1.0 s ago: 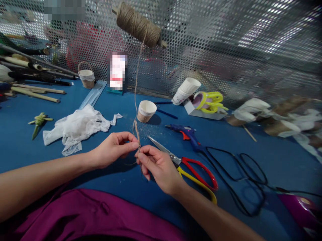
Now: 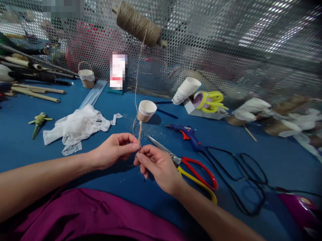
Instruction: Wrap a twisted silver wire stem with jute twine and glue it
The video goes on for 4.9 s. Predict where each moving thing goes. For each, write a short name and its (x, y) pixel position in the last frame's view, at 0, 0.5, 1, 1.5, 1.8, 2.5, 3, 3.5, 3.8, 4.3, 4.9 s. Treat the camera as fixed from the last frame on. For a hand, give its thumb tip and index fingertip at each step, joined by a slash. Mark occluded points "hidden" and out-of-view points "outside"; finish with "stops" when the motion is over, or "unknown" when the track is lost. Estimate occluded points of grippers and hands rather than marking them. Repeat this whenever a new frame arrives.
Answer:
twisted silver wire stem: (139, 147) (139, 147) (139, 147) (139, 147) (139, 148) (140, 147) (143, 163) (141, 159) stops
left hand: (141, 145)/(136, 148) (140, 144)/(136, 146) (141, 144)/(135, 147) (140, 144)/(135, 146) (140, 144)/(136, 148) (141, 148)/(136, 150) (144, 159)/(139, 163) (144, 155)/(139, 161) stops
right hand: (136, 153)/(137, 159) (135, 155)/(137, 159) (135, 155)/(136, 160) (136, 154)/(138, 158) (135, 153)/(136, 159) (136, 153)/(138, 159) (141, 148)/(148, 158) (144, 147)/(146, 156) (140, 150)/(146, 157) (141, 153)/(145, 157) (141, 153)/(144, 156)

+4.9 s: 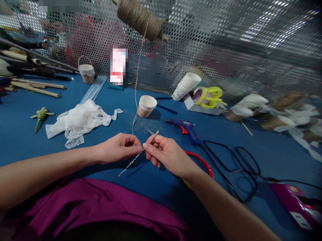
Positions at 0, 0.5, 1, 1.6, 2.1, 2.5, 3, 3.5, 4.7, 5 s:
twisted silver wire stem: (141, 151) (143, 150) (143, 151) (142, 149) (142, 150) (143, 148) (142, 150) (143, 147) (141, 143) (140, 139)
left hand: (146, 148)/(138, 153) (145, 147)/(138, 153) (146, 149)/(139, 154) (145, 146)/(139, 152) (146, 147)/(139, 153) (142, 147)/(139, 151) (147, 147)/(139, 152) (145, 147)/(138, 152) (144, 139)/(139, 143) (141, 136)/(137, 140)
right hand: (142, 145)/(145, 148) (144, 144)/(146, 148) (143, 146)/(145, 147) (141, 144)/(146, 148) (142, 145)/(145, 147) (143, 146)/(145, 148) (143, 146)/(145, 147) (141, 143)/(146, 148) (133, 148)/(136, 151) (137, 145)/(139, 149)

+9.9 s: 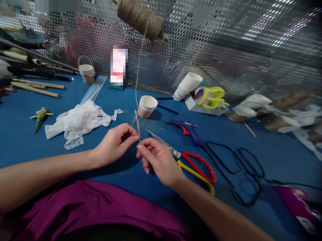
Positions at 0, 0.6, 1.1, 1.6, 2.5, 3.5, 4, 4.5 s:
jute twine strand: (136, 96) (135, 96) (135, 96) (136, 94) (137, 94) (135, 93) (138, 88) (138, 92)
left hand: (138, 136)/(135, 139) (140, 137)/(137, 142) (141, 138)/(138, 142) (143, 138)/(139, 142) (141, 140)/(136, 144) (140, 139)/(135, 142) (143, 140)/(136, 144) (144, 144)/(135, 149)
right hand: (138, 145)/(140, 149) (138, 145)/(138, 151) (137, 146)/(141, 150) (139, 145)/(139, 151) (135, 145)/(135, 152) (135, 149)/(138, 152) (136, 149)/(140, 154) (136, 152)/(138, 162)

